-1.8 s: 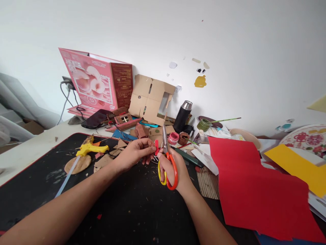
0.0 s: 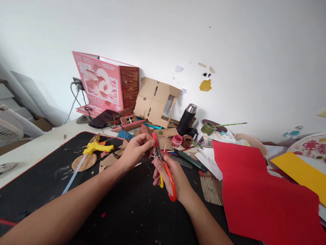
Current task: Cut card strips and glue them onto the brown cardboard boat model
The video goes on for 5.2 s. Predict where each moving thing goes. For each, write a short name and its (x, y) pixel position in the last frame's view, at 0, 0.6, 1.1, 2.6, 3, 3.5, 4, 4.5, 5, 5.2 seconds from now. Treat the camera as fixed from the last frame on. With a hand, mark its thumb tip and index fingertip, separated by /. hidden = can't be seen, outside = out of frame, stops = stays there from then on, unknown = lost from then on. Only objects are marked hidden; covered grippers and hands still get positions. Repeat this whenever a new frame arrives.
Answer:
right hand: (153, 159)/(152, 163) (153, 159)/(152, 164) (153, 159)/(152, 163) (152, 159)/(153, 163) (152, 159)/(156, 168) (151, 160)/(156, 167) (150, 161)/(157, 168) (150, 161)/(158, 170) stops

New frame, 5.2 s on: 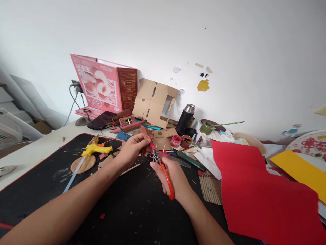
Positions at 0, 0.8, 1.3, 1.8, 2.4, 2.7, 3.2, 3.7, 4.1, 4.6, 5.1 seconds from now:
scissors with orange and yellow handles: (160, 163) (162, 161) (168, 157) (169, 157) (168, 158) (176, 154) (172, 156) (170, 155) (166, 159) (163, 159) (160, 162)
small red card strip: (152, 142) (151, 142) (156, 147) (158, 149) (157, 152) (163, 158) (162, 159) (150, 138) (148, 135) stops
left hand: (155, 139)/(148, 144) (155, 138)/(148, 145) (158, 142)/(151, 149) (162, 147)/(155, 152) (160, 145)/(153, 150) (164, 162)/(156, 162) (165, 165)/(160, 167) (154, 138)/(150, 142) (152, 135)/(148, 141) stops
right hand: (148, 163)/(158, 171) (151, 160)/(156, 167) (159, 152)/(160, 160) (158, 154)/(159, 158) (157, 155)/(160, 160) (166, 149)/(167, 156) (162, 151)/(164, 157) (166, 149)/(158, 154) (167, 159)/(152, 154) (159, 155)/(151, 158) (152, 160)/(148, 164)

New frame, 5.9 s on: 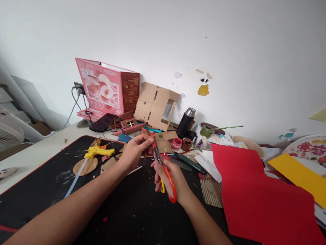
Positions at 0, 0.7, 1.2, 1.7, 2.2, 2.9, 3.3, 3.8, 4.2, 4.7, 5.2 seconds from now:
scissors with orange and yellow handles: (162, 165) (168, 161) (175, 160) (175, 160) (179, 158) (177, 158) (171, 160) (164, 163) (162, 165) stops
small red card strip: (153, 140) (151, 137) (161, 151) (160, 149) (166, 157) (165, 160) (154, 139) (152, 137) (153, 138) stops
left hand: (157, 138)/(151, 143) (155, 137)/(150, 142) (166, 150)/(159, 153) (163, 147)/(158, 151) (168, 159)/(163, 160) (166, 162)/(162, 164) (157, 140)/(153, 144) (155, 137)/(151, 142) (157, 140)/(153, 144) (158, 143)/(152, 147) (159, 143)/(152, 148)
right hand: (153, 163)/(151, 167) (159, 157)/(158, 161) (164, 154)/(165, 155) (165, 153)/(165, 158) (168, 153)/(169, 155) (166, 154)/(168, 156) (163, 155)/(161, 161) (155, 162)/(156, 166) (150, 166)/(153, 167) stops

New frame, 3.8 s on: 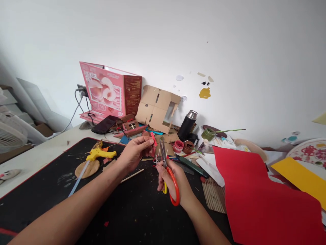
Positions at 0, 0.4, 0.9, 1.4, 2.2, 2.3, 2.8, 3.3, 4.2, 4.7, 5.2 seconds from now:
left hand: (157, 140)/(153, 145) (160, 143)/(155, 147) (160, 146)/(154, 150) (161, 146)/(154, 151) (162, 147)/(156, 152) (162, 147)/(156, 152) (162, 148)/(156, 152) (161, 146)/(156, 151) (160, 145)/(154, 150) (158, 141)/(151, 146) (157, 141)/(151, 147)
right hand: (157, 165)/(157, 169) (152, 169)/(155, 170) (152, 169)/(155, 172) (153, 168)/(155, 173) (153, 167)/(156, 172) (154, 167)/(156, 172) (153, 167)/(157, 173) (152, 167)/(158, 173) (152, 168)/(160, 174) stops

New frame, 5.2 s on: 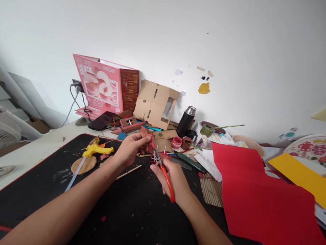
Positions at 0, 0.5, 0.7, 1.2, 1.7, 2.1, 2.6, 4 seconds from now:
small red card strip: (152, 141) (152, 141) (152, 141) (152, 141) (152, 143) (155, 143) (155, 144) (156, 147)
left hand: (154, 136)/(149, 143) (155, 136)/(149, 143) (154, 136)/(148, 143) (154, 137)/(147, 143) (156, 139)/(148, 145) (159, 143)/(152, 148) stops
right hand: (148, 165)/(155, 172) (148, 166)/(154, 171) (147, 167)/(153, 170) (142, 182)/(151, 168) (143, 179)/(151, 168) (148, 169)/(152, 168) (151, 162)/(157, 171) (154, 160)/(156, 167)

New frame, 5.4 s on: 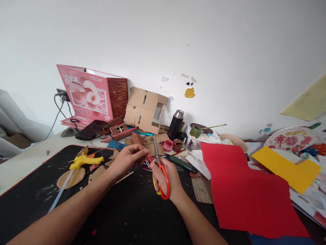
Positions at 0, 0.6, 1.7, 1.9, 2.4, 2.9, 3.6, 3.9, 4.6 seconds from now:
scissors with orange and yellow handles: (159, 165) (161, 163) (165, 161) stops
left hand: (151, 149)/(145, 157) (153, 150)/(146, 158) (154, 159)/(150, 158) (152, 156)/(149, 154) (154, 158)/(151, 157) (154, 160)/(153, 153) (154, 159)/(152, 159) (153, 155)/(151, 155) (156, 155)/(147, 163)
right hand: (148, 162)/(151, 167) (151, 159)/(152, 164) (153, 158)/(156, 162) (156, 156)/(157, 161) (155, 156)/(157, 158) (155, 157)/(157, 159) (154, 157)/(155, 163) stops

